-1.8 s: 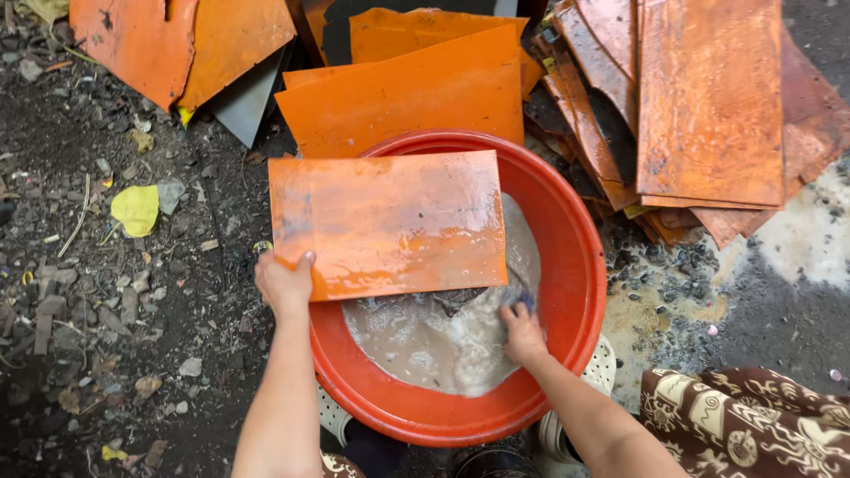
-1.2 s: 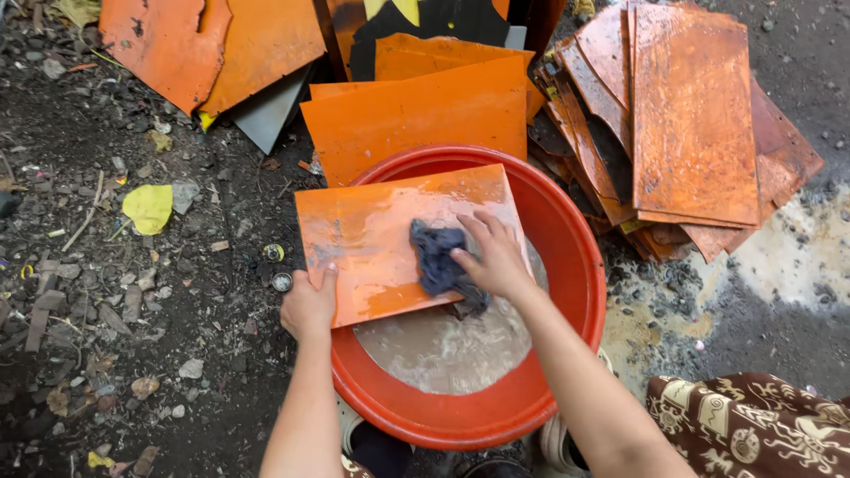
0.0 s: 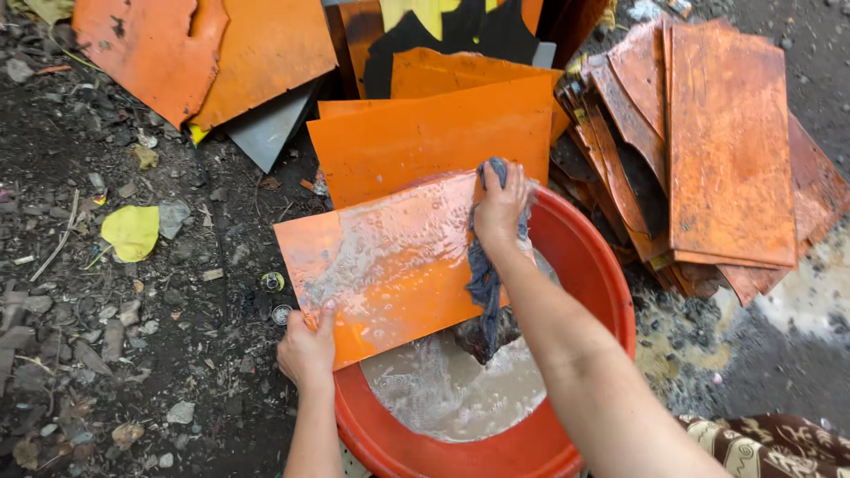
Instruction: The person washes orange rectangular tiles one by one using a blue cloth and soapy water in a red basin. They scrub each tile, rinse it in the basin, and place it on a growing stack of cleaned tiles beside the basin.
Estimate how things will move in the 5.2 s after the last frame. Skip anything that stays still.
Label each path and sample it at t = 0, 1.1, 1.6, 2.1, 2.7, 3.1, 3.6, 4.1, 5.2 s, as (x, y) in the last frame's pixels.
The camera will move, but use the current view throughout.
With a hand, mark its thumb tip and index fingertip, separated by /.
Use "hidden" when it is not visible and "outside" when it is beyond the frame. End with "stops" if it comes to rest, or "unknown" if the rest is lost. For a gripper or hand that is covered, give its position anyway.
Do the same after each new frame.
orange rectangular tile: (396, 267) (402, 248) (387, 286) (402, 282) (382, 275) (372, 286) (384, 287) (417, 291) (437, 265)
blue cloth: (489, 246) (445, 245) (385, 272) (401, 261) (391, 273) (473, 291) (525, 290) (523, 283) (435, 212)
left hand: (331, 304)/(305, 320) (343, 291)/(304, 306) (354, 344)/(299, 301) (368, 353)/(316, 308) (347, 341)/(290, 306) (343, 345)/(291, 310) (343, 348)/(294, 311) (368, 337)/(326, 290) (391, 335)/(352, 270)
right hand: (488, 191)/(484, 161) (425, 246)/(414, 218) (390, 291)/(388, 253) (395, 283)/(391, 257) (393, 293)/(375, 264) (482, 311)/(467, 294) (509, 332)/(504, 304) (546, 286)/(533, 244) (421, 245)/(430, 208)

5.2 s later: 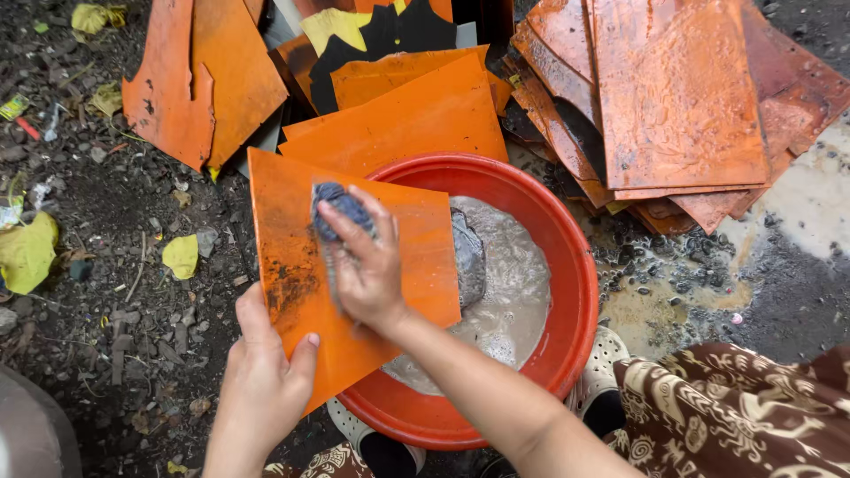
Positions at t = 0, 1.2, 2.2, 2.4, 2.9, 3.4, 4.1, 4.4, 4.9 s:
orange rectangular tile: (351, 266) (349, 270) (330, 272) (336, 272) (341, 262) (349, 285) (349, 291) (342, 274) (345, 284)
blue cloth: (340, 216) (393, 186) (418, 219) (290, 276) (272, 283) (432, 204) (402, 227) (422, 296) (532, 294)
left hand: (307, 334)/(262, 281) (302, 319)/(258, 273) (304, 317)/(255, 270) (293, 315)/(249, 269) (303, 322)/(258, 273) (300, 340)/(249, 291) (306, 336)/(255, 297) stops
right hand: (337, 249)/(327, 214) (397, 209)/(400, 183) (420, 222)/(419, 199) (311, 296)/(304, 267) (293, 296)/(269, 271) (442, 196)/(433, 175) (407, 236)/(408, 211) (433, 315)/(418, 295) (518, 341)/(519, 295)

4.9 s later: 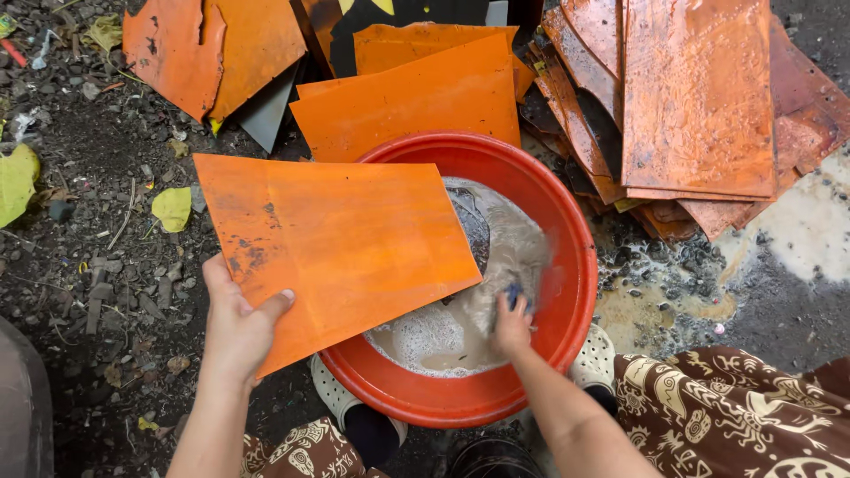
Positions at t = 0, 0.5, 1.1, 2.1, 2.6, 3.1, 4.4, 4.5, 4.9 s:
orange rectangular tile: (337, 250) (341, 241) (350, 223) (360, 232) (366, 226) (380, 234) (418, 193) (383, 212) (334, 255)
blue cloth: (514, 295) (453, 288) (459, 178) (468, 242) (344, 267) (365, 207) (505, 261) (504, 278) (510, 281)
left hand: (291, 292)/(248, 249) (308, 291)/(267, 233) (309, 274)/(253, 204) (314, 281)/(265, 214) (326, 270)/(280, 199) (342, 274)/(296, 199) (353, 249)/(345, 231) (326, 242)/(319, 230) (242, 271)/(240, 250)
right hand: (496, 339)/(501, 295) (485, 300)/(464, 244) (459, 195)/(464, 172) (473, 214)/(475, 198) (350, 252)/(335, 232) (340, 162)/(335, 102) (533, 215)/(527, 212) (510, 245)/(510, 238) (507, 293)/(518, 259)

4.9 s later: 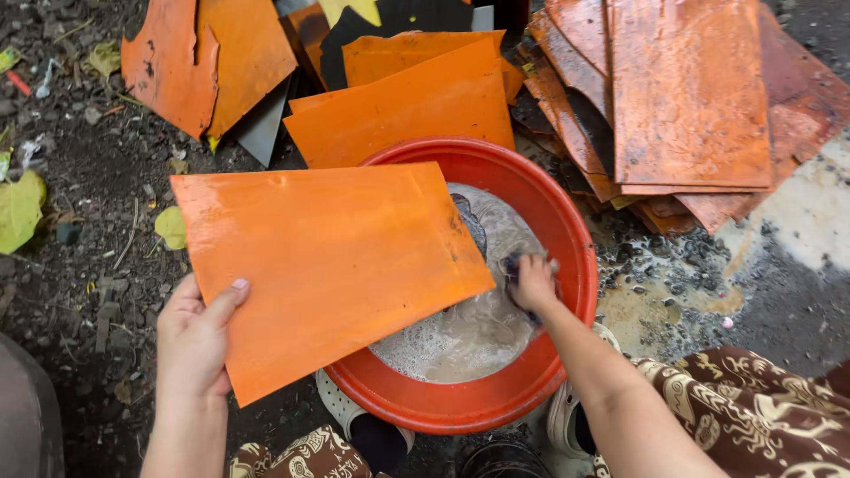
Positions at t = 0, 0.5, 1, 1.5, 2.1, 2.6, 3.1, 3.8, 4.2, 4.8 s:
orange rectangular tile: (332, 266) (325, 269) (324, 291) (320, 278) (319, 281) (321, 285) (324, 289) (316, 297) stops
blue cloth: (515, 279) (519, 275) (367, 259) (432, 234) (455, 266) (458, 269) (460, 261) (450, 285) (432, 275) (459, 253)
left hand: (240, 286)/(237, 264) (275, 300)/(234, 265) (281, 316)/(237, 283) (294, 318)/(242, 286) (285, 324)/(213, 280) (288, 326)/(218, 282) (285, 335)/(222, 294) (282, 334)/(215, 295) (284, 339)/(214, 301) (283, 338)/(217, 293)
right hand: (512, 291)/(522, 256) (526, 278)/(531, 253) (377, 264)/(380, 242) (433, 237)/(440, 220) (456, 264)/(456, 248) (459, 265)/(457, 249) (459, 258)/(454, 246) (448, 281)/(448, 268) (432, 288)/(433, 277) (453, 263)/(457, 261)

